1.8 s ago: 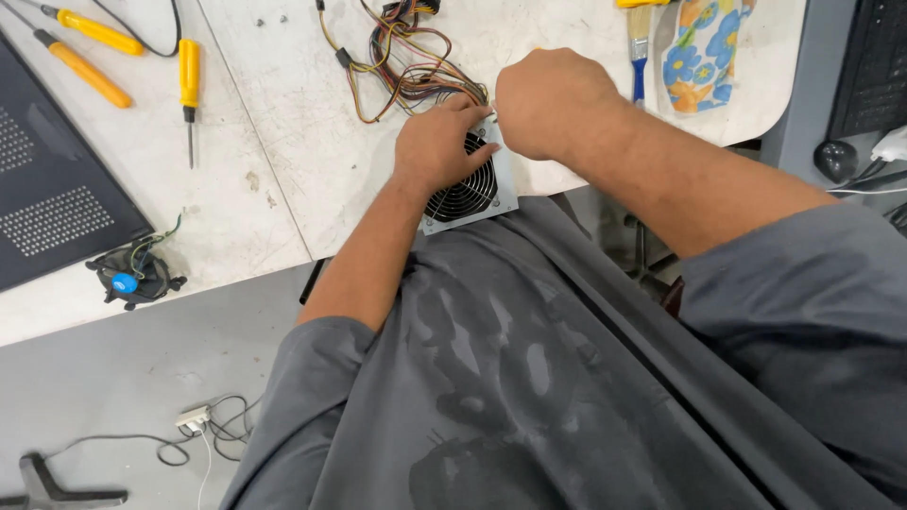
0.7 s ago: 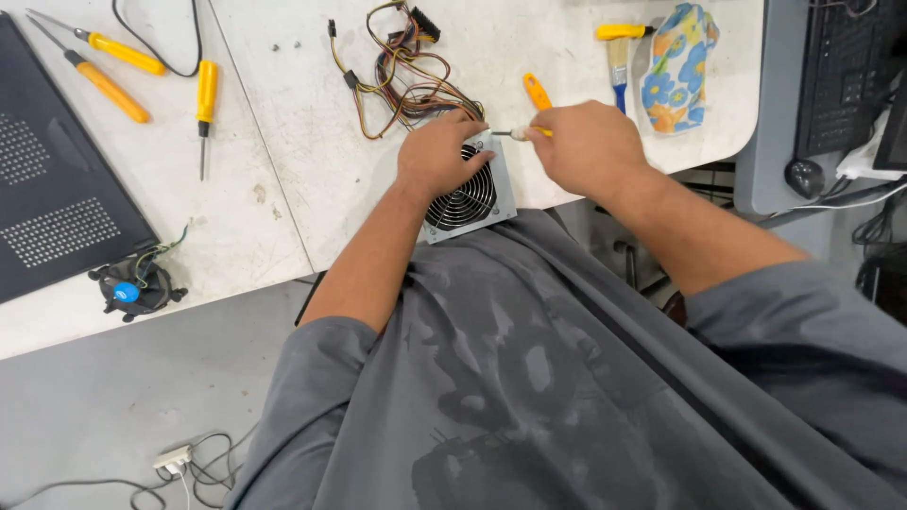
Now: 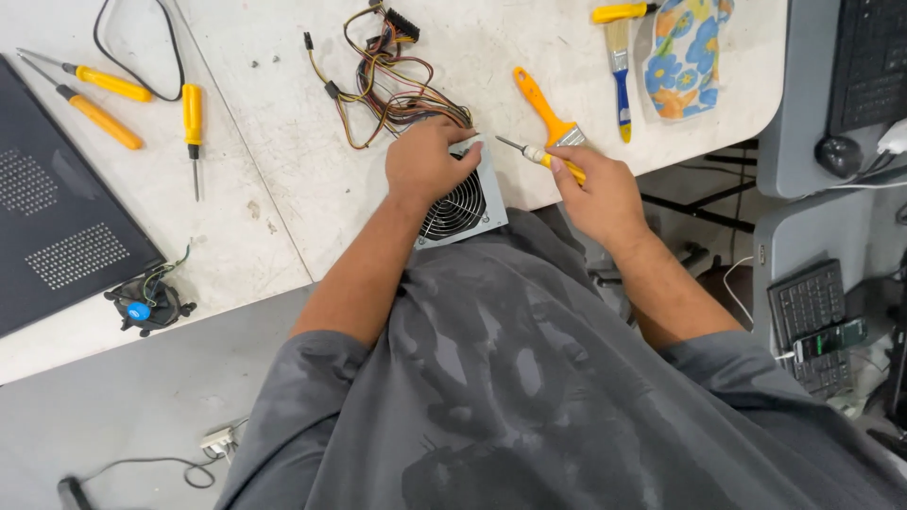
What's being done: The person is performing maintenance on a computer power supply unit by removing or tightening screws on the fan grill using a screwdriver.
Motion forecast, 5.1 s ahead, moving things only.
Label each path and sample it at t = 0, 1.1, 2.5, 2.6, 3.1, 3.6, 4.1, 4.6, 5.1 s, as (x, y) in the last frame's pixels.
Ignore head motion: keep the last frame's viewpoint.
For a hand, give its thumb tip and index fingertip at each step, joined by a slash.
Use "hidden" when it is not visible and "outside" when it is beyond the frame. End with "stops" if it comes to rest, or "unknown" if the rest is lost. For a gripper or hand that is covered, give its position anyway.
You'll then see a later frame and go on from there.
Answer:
yellow screwdriver with white collar: (544, 159) (538, 161) (537, 156) (537, 157) (522, 153) (509, 141) (486, 138) stops
right hand: (555, 158)/(549, 148) (549, 160)/(540, 150) (548, 159)/(542, 149) (549, 160)/(542, 149) (534, 159)/(531, 143) (517, 143)/(526, 135) (501, 136)/(519, 143) (509, 136)/(474, 107) (490, 137)/(472, 105)

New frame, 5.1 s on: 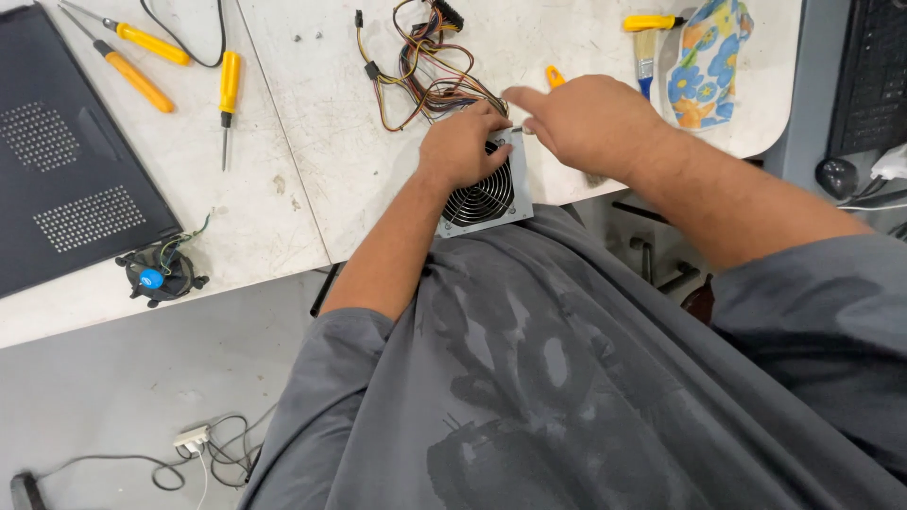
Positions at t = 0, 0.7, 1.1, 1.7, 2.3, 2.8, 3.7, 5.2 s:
right hand: (532, 123)/(514, 93) (535, 136)/(532, 128) (536, 134)/(514, 113) (520, 131)/(536, 115) (524, 136)/(552, 119) (515, 137)/(574, 122) (511, 119)/(566, 121) (554, 146)/(532, 135)

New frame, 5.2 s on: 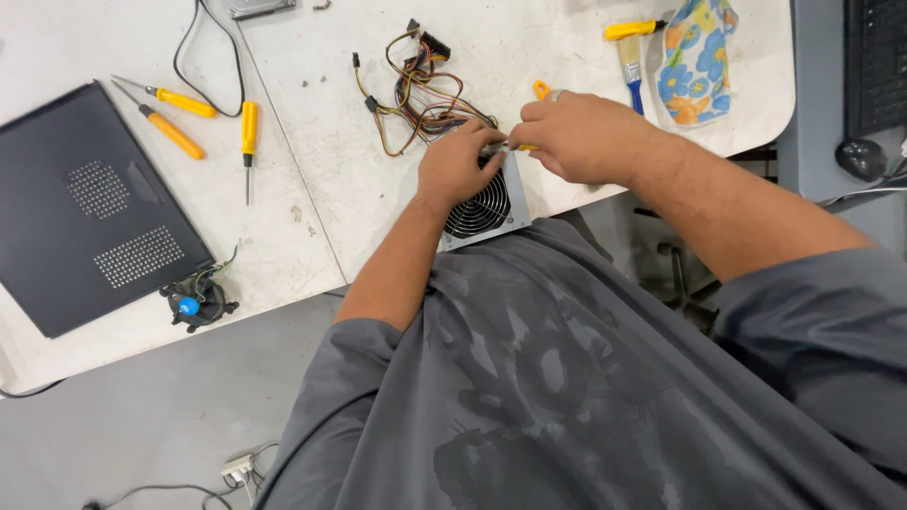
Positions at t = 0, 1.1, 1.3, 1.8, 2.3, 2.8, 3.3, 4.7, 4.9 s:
yellow screwdriver with white collar: (523, 146) (528, 143) (528, 142) (615, 117) (619, 173) (598, 179) (589, 171) (523, 219) (486, 241)
left hand: (501, 154)/(503, 143) (501, 151)/(494, 145) (505, 158)/(503, 147) (506, 147)/(492, 147) (506, 145)/(505, 143) (503, 140)/(499, 140) (379, 162)/(373, 154) (434, 256)/(413, 199) (450, 257)/(445, 215)
right hand: (539, 154)/(518, 146) (528, 144)/(509, 136) (527, 157)/(522, 134) (641, 111)/(626, 109) (652, 167)/(635, 166) (632, 172)/(616, 169) (623, 161)/(603, 164) (538, 211)/(524, 204) (492, 243)/(489, 231)

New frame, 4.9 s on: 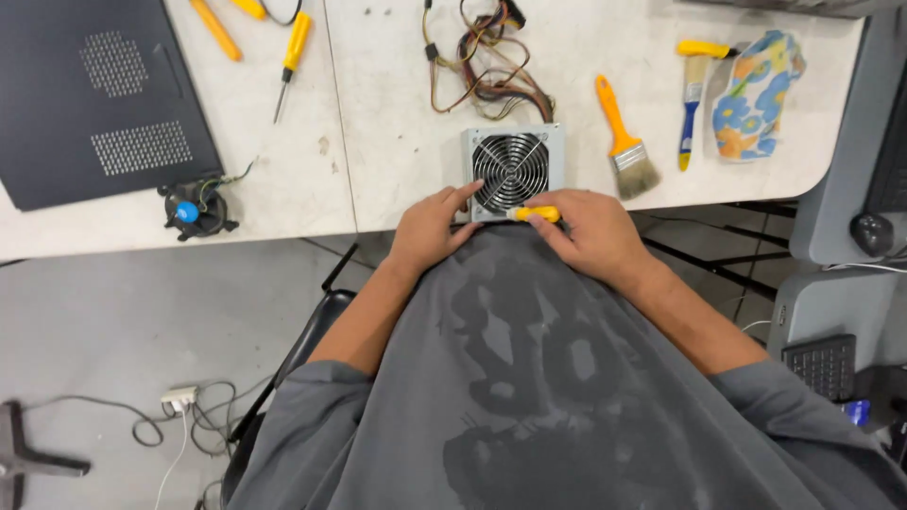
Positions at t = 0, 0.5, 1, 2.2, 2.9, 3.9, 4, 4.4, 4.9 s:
yellow screwdriver with white collar: (526, 214) (506, 222) (516, 216) hidden hidden hidden hidden hidden (492, 238)
left hand: (474, 226)/(480, 182) (479, 225)/(480, 184) (478, 225)/(479, 184) (478, 227)/(477, 188) (479, 223)/(475, 187) (474, 221)/(465, 214) (473, 222)/(466, 215) (474, 224)/(467, 221) (467, 229)/(469, 222)
right hand: (532, 217)/(530, 205) (509, 226)/(504, 214) (521, 216)/(524, 207) (482, 232)/(486, 217) (492, 240)/(479, 235) (485, 238)/(478, 230) (490, 247)/(471, 233) (506, 228)/(491, 225) (470, 248)/(482, 225)

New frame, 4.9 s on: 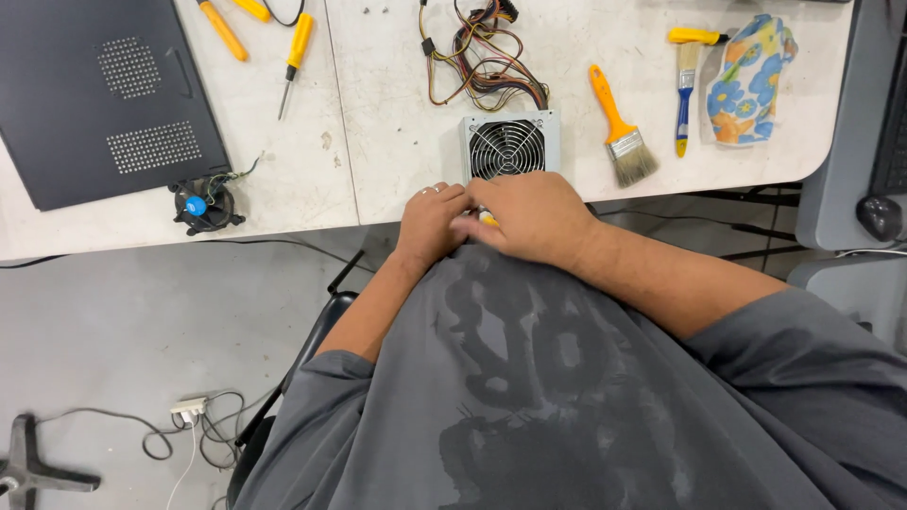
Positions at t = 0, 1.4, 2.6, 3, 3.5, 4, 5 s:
yellow screwdriver with white collar: (486, 217) (482, 210) hidden (555, 159) (613, 181) (617, 205) (588, 214)
left hand: (466, 220)/(468, 212) (477, 212)/(472, 210) (476, 209)/(467, 206) (483, 208)/(471, 205) (409, 150)/(404, 148) (466, 171)/(469, 158) (544, 205)/(550, 188)
right hand: (465, 226)/(477, 206) (486, 236)/(486, 201) (496, 221)/(494, 214) (574, 171)/(562, 156) (639, 191)/(631, 183) (637, 202)/(629, 197) (591, 219)/(593, 212)

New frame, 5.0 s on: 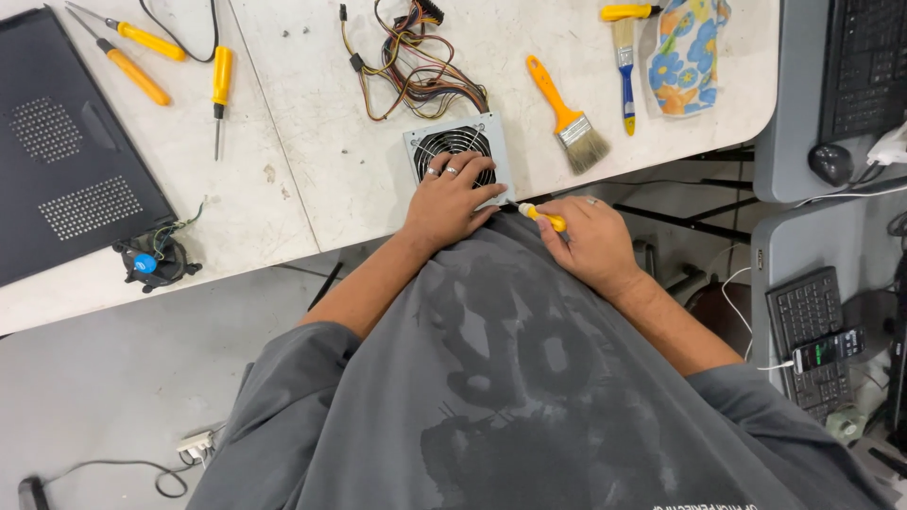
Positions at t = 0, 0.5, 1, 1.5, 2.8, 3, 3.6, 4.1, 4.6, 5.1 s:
yellow screwdriver with white collar: (536, 214) (532, 209) (518, 202) hidden (519, 207) (527, 200) (524, 203) (521, 206) (528, 206) (519, 197)
right hand: (539, 220)/(542, 211) (527, 212)/(535, 205) (527, 207)/(516, 182) (524, 221)/(514, 200) (525, 221)/(509, 197) (504, 205)/(514, 182) (524, 221)/(510, 208) (521, 222)/(512, 193) (515, 217)/(519, 189) (530, 208)/(516, 181)

